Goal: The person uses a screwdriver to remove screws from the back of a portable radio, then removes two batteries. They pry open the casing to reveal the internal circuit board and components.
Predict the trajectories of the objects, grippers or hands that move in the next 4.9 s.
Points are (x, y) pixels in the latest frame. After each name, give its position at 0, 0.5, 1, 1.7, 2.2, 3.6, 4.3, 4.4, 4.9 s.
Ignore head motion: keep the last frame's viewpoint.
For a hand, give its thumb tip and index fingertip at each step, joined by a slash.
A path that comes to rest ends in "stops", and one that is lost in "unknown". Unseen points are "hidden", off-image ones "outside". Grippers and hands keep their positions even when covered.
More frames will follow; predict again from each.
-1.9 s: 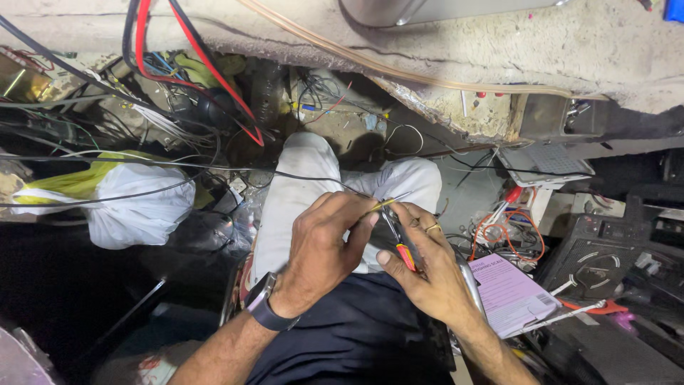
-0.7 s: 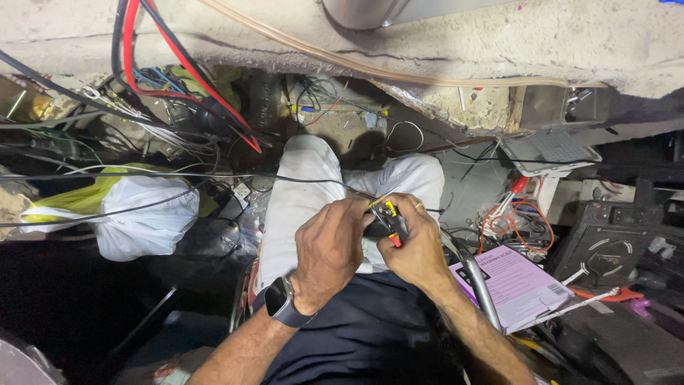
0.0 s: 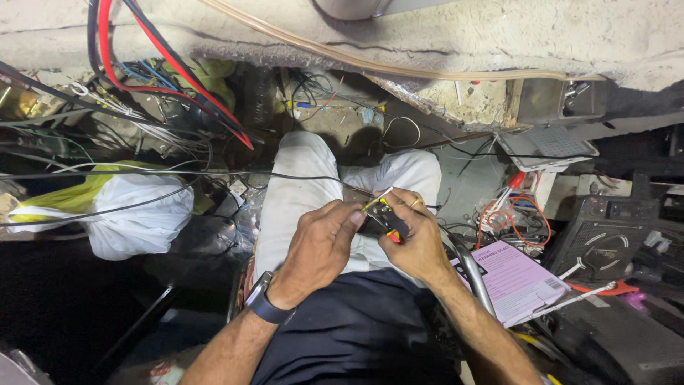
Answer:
yellow tester screwdriver: (369, 205) (371, 207) (362, 221) (363, 211) (370, 238) (363, 217) (363, 258) (366, 258) (371, 266)
red and yellow wire cutters: (387, 220) (391, 222) (393, 224) (388, 226) (402, 260) (429, 277) (422, 268) (426, 270) (426, 279)
left hand: (358, 212)/(365, 204) (358, 215)/(370, 226) (357, 218)/(359, 232) (371, 226)/(363, 215) (393, 261)/(358, 254) (369, 224)/(369, 216) (368, 266)/(377, 253) (371, 267)/(380, 255) (375, 273)/(383, 262)
right hand: (386, 235)/(381, 192) (391, 235)/(381, 197) (395, 239)/(380, 201) (393, 243)/(381, 206) (389, 282)/(385, 258) (411, 287)/(414, 250) (440, 295)/(419, 242) (444, 297)/(422, 244) (445, 304)/(422, 251)

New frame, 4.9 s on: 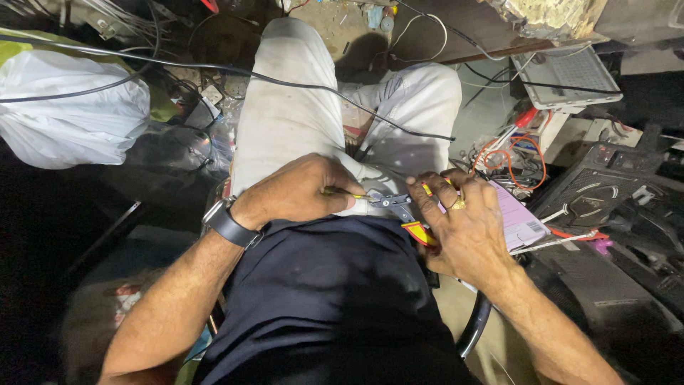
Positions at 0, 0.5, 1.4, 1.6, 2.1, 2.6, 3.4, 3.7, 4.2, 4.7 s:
red and yellow wire cutters: (410, 216) (410, 212) (423, 217) (420, 217) (422, 216) (421, 219) (437, 217) (421, 213) (419, 212) (415, 215)
left hand: (347, 203)/(360, 190) (347, 201)/(362, 190) (356, 203)/(370, 192) (354, 206)/(370, 194) (355, 208)/(374, 195) (356, 210)/(373, 196) (364, 211)/(376, 199) (360, 207)/(370, 195) stops
right hand: (427, 246)/(412, 181) (422, 248)/(412, 185) (438, 249)/(424, 185) (438, 251)/(419, 183) (438, 247)/(416, 180) (435, 251)/(419, 184) (452, 247)/(436, 182) (436, 247)/(418, 178) (435, 245)/(418, 175) (430, 244)/(413, 183)

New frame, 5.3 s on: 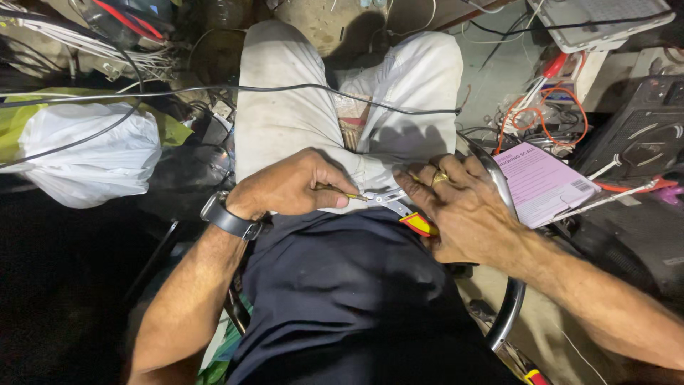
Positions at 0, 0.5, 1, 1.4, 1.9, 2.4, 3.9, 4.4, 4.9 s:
red and yellow wire cutters: (407, 210) (406, 208) (403, 211) (398, 208) (404, 205) (404, 196) (396, 205) (399, 206) (404, 201)
left hand: (344, 208)/(355, 195) (345, 205)/(355, 192) (344, 207)/(351, 196) (340, 204)/(348, 194) (340, 207)/(352, 194) (342, 195)/(354, 176) (334, 203)/(348, 190) stops
right hand: (432, 242)/(402, 174) (427, 234)/(404, 177) (426, 243)/(395, 174) (416, 236)/(391, 174) (426, 232)/(396, 202) (425, 232)/(391, 163) (418, 239)/(385, 180) (415, 232)/(385, 187) (426, 238)/(390, 172)

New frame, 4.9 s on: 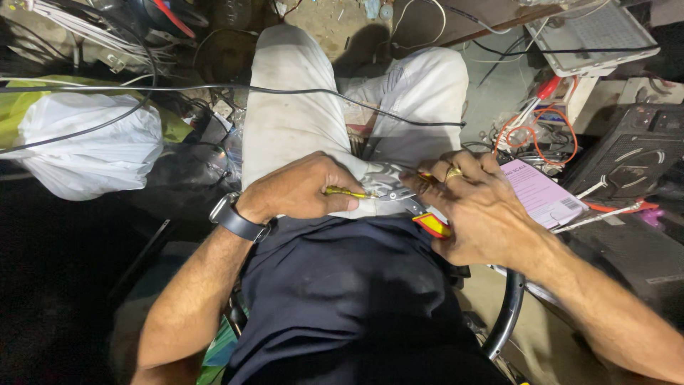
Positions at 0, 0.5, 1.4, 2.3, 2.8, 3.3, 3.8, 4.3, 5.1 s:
red and yellow wire cutters: (420, 209) (413, 202) (396, 203) (403, 201) (403, 199) (402, 202) (402, 205) (402, 204) (414, 206)
left hand: (354, 209)/(363, 196) (354, 204)/(362, 191) (355, 201)/(361, 192) (351, 202)/(357, 189) (348, 197)/(355, 184) (347, 200)/(355, 188) (348, 205)/(356, 197) (345, 197)/(355, 184) (346, 194)/(348, 188)
right hand: (440, 246)/(409, 179) (434, 242)/(392, 171) (431, 234)/(393, 176) (420, 233)/(390, 177) (424, 231)/(386, 169) (417, 229)/(383, 176) (424, 229)/(386, 192) (424, 230)/(395, 200) (434, 203)/(390, 215)

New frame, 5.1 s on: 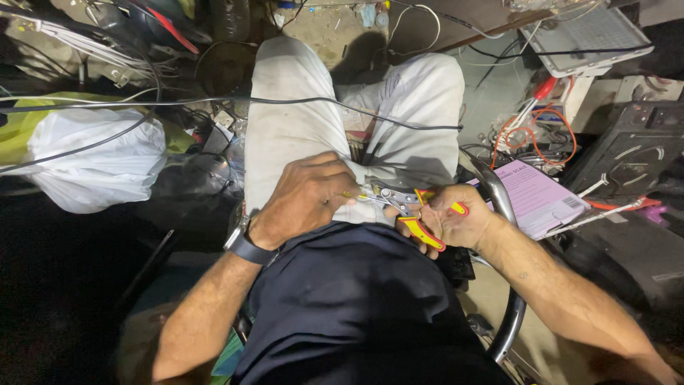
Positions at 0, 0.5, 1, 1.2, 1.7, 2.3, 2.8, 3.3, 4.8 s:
yellow tester screwdriver: (361, 197) (345, 169) (348, 174) (334, 143) (415, 69) hidden hidden hidden hidden
red and yellow wire cutters: (418, 211) (447, 164) (414, 195) (429, 183) hidden hidden hidden hidden hidden
left hand: (351, 201)/(353, 195) (356, 177)/(348, 159) (373, 183)/(372, 161) (359, 150)/(362, 131) (400, 91)/(409, 76) unknown
right hand: (438, 207)/(394, 220) (450, 201)/(431, 155) (432, 238)/(390, 187) (448, 232)/(400, 172) unknown

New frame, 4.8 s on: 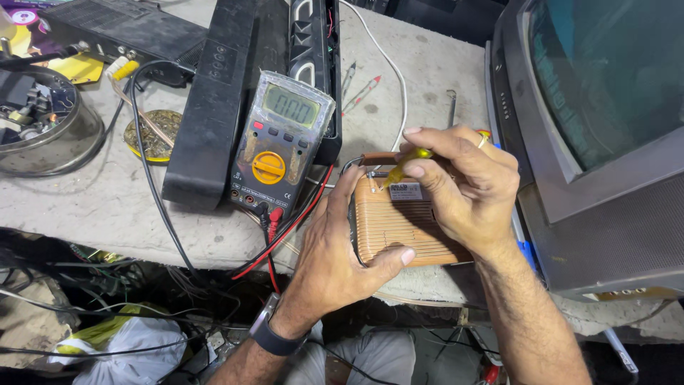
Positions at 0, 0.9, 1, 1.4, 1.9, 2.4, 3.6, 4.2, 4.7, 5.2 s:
yellow tester screwdriver: (401, 169) (399, 175) (400, 182) (408, 181) (424, 182) (419, 201) (419, 204) (410, 206) (425, 219) (530, 200)
left hand: (407, 255)/(347, 166) (402, 265)/(346, 172) (400, 270)/(343, 177) (400, 258)/(357, 183) (429, 202)/(417, 182) (412, 213)/(414, 192) (411, 223)/(392, 201) (406, 219)/(409, 199) (400, 244)/(385, 166) (415, 265)/(398, 195)
right hand: (406, 166)/(413, 136) (407, 174)/(406, 144) (403, 174)/(405, 148) (428, 167)/(418, 145) (445, 179)/(432, 151) (427, 204)/(425, 172) (416, 205)/(424, 168) (425, 209)/(426, 166) (429, 208)/(457, 173) (547, 184)/(583, 153)

